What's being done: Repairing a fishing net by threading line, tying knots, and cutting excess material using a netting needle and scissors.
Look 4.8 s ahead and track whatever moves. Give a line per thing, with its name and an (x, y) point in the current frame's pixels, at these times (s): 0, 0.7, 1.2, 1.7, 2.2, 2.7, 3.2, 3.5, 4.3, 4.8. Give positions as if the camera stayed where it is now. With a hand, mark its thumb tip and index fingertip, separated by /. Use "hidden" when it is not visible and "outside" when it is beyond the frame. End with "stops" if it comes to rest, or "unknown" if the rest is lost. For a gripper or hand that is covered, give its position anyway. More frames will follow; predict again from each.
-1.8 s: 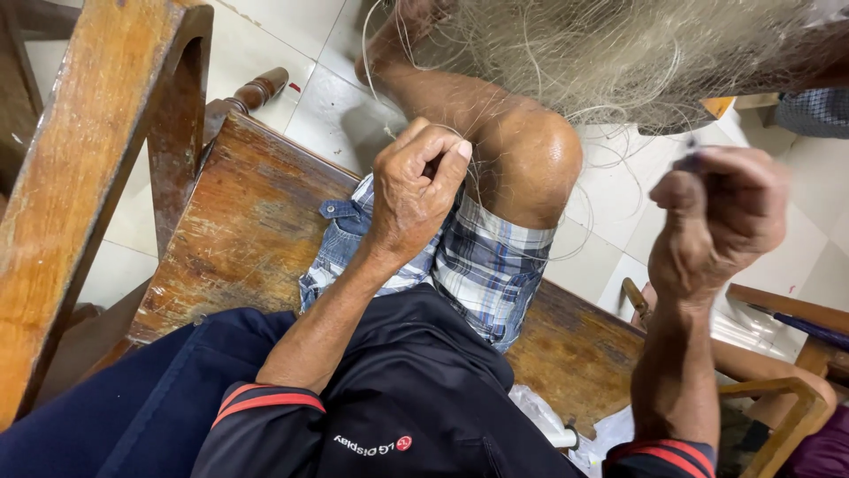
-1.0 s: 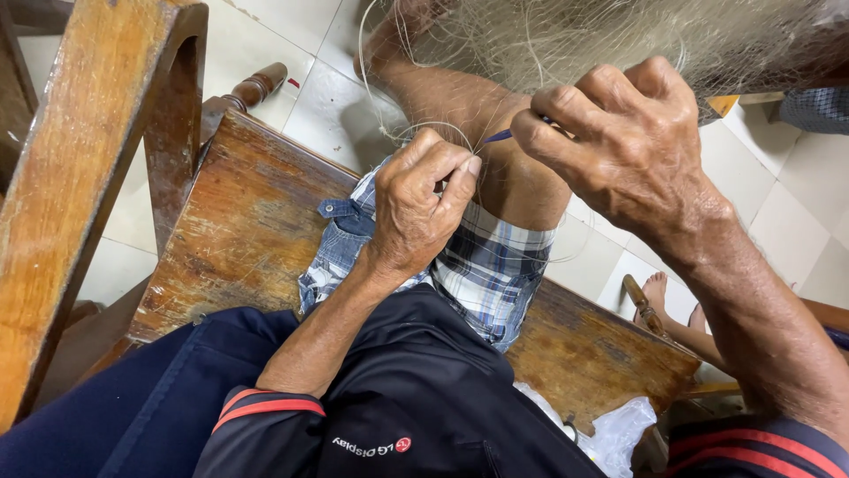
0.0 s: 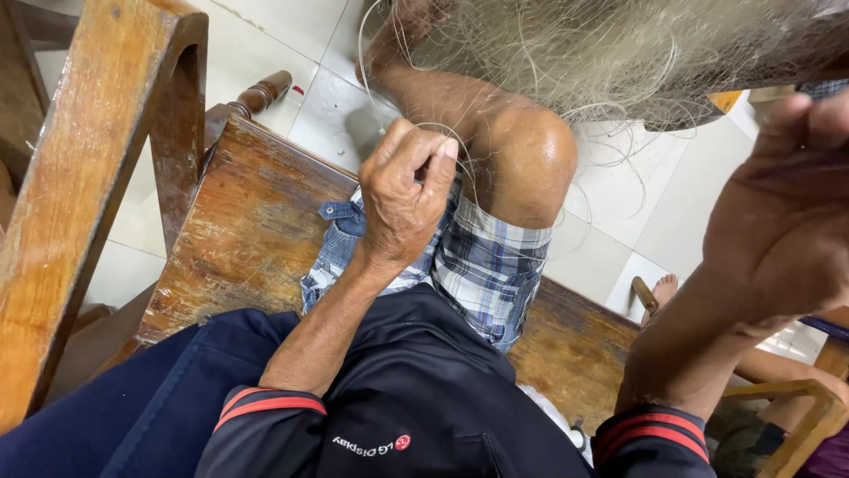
blue netting needle: (803, 167) (531, 124) (494, 120) (481, 147) (491, 151) (497, 146) (509, 126) (504, 129) (490, 157) (495, 143)
translucent fishing net: (624, 50) (611, 31) (580, 15) (592, 18) (605, 30) (613, 18) (572, 19) (574, 15) (612, 33) (615, 47)
left hand: (448, 141)/(451, 152) (452, 145)/(451, 151) (451, 146)/(453, 155) (452, 141)/(456, 153) (473, 148)/(470, 162) (476, 147)/(470, 166) (467, 145)/(459, 166) (465, 145)/(461, 163) (490, 146)/(479, 169) (497, 149)/(498, 157)
right hand: outside (569, 89)/(553, 112) (520, 70)/(526, 111) (502, 125)/(493, 121) (499, 148)/(485, 138) (525, 103)/(509, 127) (526, 97)/(523, 113) (521, 110)/(505, 116) (477, 170)/(500, 132) (495, 149)/(506, 123)

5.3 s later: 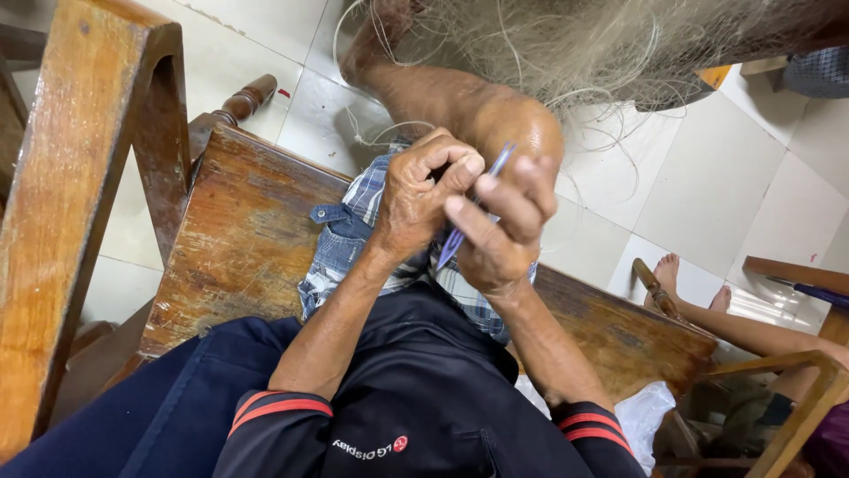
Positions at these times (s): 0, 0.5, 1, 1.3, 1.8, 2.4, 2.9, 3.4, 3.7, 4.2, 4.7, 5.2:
blue netting needle: (474, 208) (439, 332) (502, 249) (459, 254) (454, 279) (450, 315) (454, 322) (444, 331) (440, 335) (447, 357) (433, 373) (499, 447)
translucent fishing net: (590, 40) (592, 42) (579, 44) (577, 44) (578, 45) (578, 47) (581, 48) (584, 50) (585, 52) (587, 65) (605, 79) (635, 98)
left hand: (476, 159)/(476, 174) (470, 158)/(469, 170) (463, 156)/(464, 169) (462, 162)/(463, 174) (459, 163)/(462, 174) (457, 166)/(460, 175) (455, 143)/(456, 129) (469, 130)/(482, 146) (468, 142)/(462, 156) (478, 153)/(470, 170) (492, 162)/(480, 178) (489, 179)/(465, 204)
right hand: (454, 207)/(448, 207) (420, 316)/(412, 314) (482, 266)/(482, 238) (441, 262)/(447, 227) (434, 278)/(430, 275) (431, 307)/(421, 299) (432, 316)/(421, 309) (423, 326)/(411, 319) (422, 335)/(412, 325) (436, 342)/(421, 328) (420, 361)/(412, 347) (490, 441)/(463, 416)

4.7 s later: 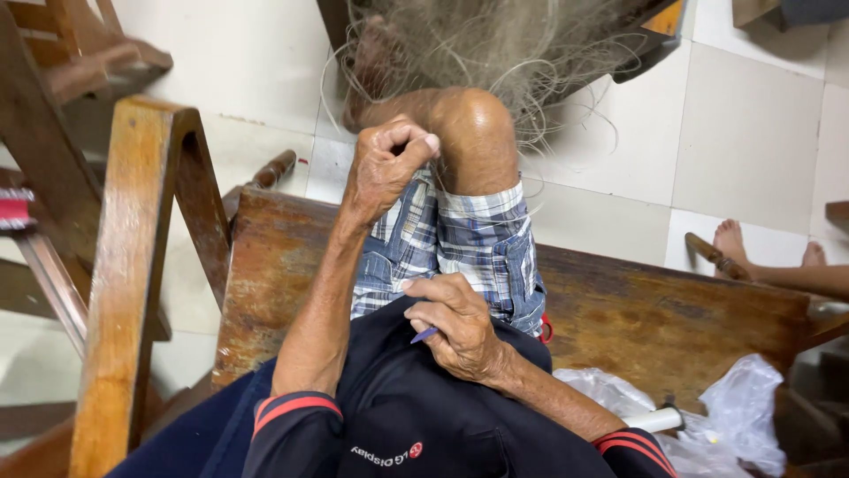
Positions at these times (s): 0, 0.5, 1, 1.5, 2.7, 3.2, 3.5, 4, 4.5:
blue netting needle: (428, 333) (491, 380) (488, 350) (508, 363) (656, 274) (652, 320) (583, 354) (543, 251) (514, 184)
translucent fishing net: (504, 42) (531, 47) (554, 56) (530, 59) (516, 79) (517, 79) (516, 78) (517, 74) (511, 73)
left hand: (438, 139)/(434, 157) (436, 152)/(422, 179) (443, 143)/(427, 173) (460, 158)/(464, 179) (450, 181)/(449, 185) (447, 179)/(450, 170) (424, 177)/(408, 161) (446, 183)/(461, 183) (454, 197)/(464, 197)
right hand: (412, 322)/(405, 314) (475, 369)/(453, 357) (479, 342)/(469, 346) (494, 352)/(475, 350) (632, 258)/(614, 262) (617, 298)/(600, 301) (549, 338)/(532, 340) (521, 247)/(503, 260) (482, 178)/(483, 188)

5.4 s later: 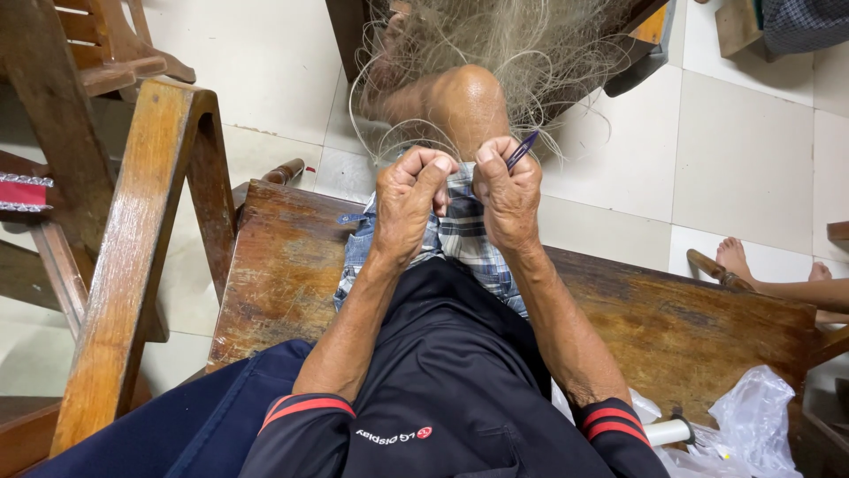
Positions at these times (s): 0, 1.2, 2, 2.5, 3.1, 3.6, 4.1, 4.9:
blue netting needle: (519, 154) (518, 160) (515, 160) (441, 179) (411, 179) (389, 176) (387, 185) (397, 171)
red-handled scissors: (547, 317) (547, 317) (547, 317) (547, 317) (547, 317) (547, 317) (543, 317) (595, 296)
translucent fishing net: (504, 40) (518, 42) (517, 34) (522, 32) (528, 34) (526, 55) (500, 54) (504, 51)
left hand: (444, 159)/(455, 165) (434, 138)/(442, 145) (432, 149)/(441, 151) (426, 166)/(425, 150) (393, 158)/(404, 175) (371, 150)/(376, 168) (372, 149)/(378, 171) (379, 130)/(392, 149)
right hand: (481, 146)/(479, 160) (483, 152)/(481, 165) (493, 156)/(483, 146) (450, 187)/(436, 177) (416, 191)/(428, 181) (631, 264)/(634, 255) (528, 321)/(555, 309) (527, 324)/(530, 320)

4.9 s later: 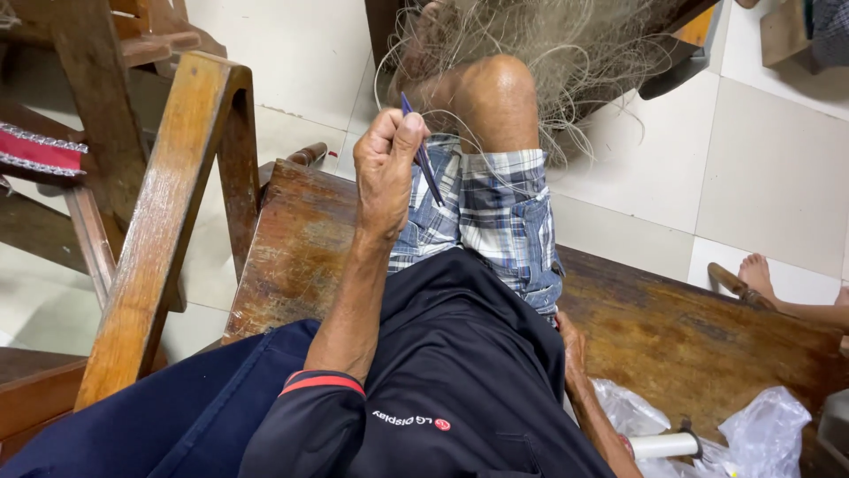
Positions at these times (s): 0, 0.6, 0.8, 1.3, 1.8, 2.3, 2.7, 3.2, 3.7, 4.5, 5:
blue netting needle: (423, 157) (366, 158) (366, 159) (376, 166) (409, 164) (419, 156) (424, 160) (422, 161) (421, 161) (411, 165) (343, 169)
red-handled scissors: (612, 301) (672, 282) (725, 263) (594, 202) (476, 176) (455, 170) (445, 155) (443, 154) (442, 154) (443, 180) (618, 268)
translucent fishing net: (544, 37) outside (624, 18) (585, 12) (535, 19) (519, 24) (517, 29) (520, 32) (519, 33) (521, 31) (545, 61)
left hand: (409, 113)/(420, 134) (409, 119)/(408, 140) (402, 119)/(405, 139) (398, 120)/(400, 142) (396, 113)/(406, 134) (399, 109)/(411, 134) (403, 114)/(414, 140) (402, 114)/(413, 140) (402, 116)/(413, 140) (387, 118)/(401, 138) (319, 129)/(335, 141)
right hand: (540, 325)/(543, 320) (674, 287)/(648, 265) (695, 283)/(694, 241) (552, 236)/(549, 186) (487, 208)/(466, 195) (476, 211)/(450, 194) (460, 192)/(442, 177) (446, 195)/(442, 170) (444, 197)/(441, 170) (434, 217)/(440, 181) (600, 271)/(619, 273)

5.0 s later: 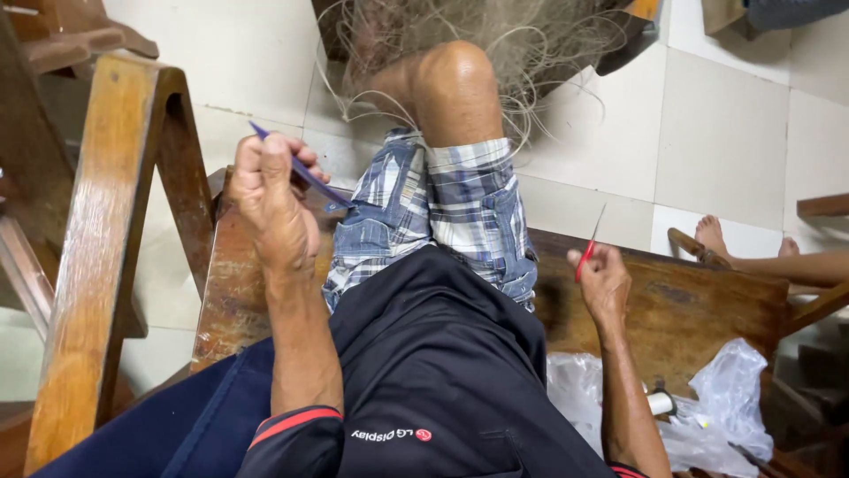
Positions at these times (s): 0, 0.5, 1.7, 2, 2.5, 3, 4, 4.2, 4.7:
blue netting needle: (302, 170) (308, 180) (128, 131) (104, 158) (104, 176) (113, 198) stops
red-handled scissors: (588, 250) (572, 303) (562, 299) (562, 297) (563, 297) (576, 291) (559, 281) (534, 284) (534, 281)
translucent fishing net: (497, 27) (497, 27) (497, 27) (497, 27) (497, 27) (497, 27) (524, 74) stops
left hand: (270, 137)/(289, 148) (278, 149)/(297, 159) (127, 138)/(123, 133) (111, 158)/(92, 158) (147, 165)/(90, 161) unknown
right hand: (570, 252)/(589, 252) (558, 315)/(579, 311) (546, 301)/(561, 305) (547, 301)/(562, 308) (547, 300)/(562, 306) (558, 288)/(561, 285) (535, 304)/(530, 277) (511, 304)/(513, 283) (518, 308)/(508, 276)

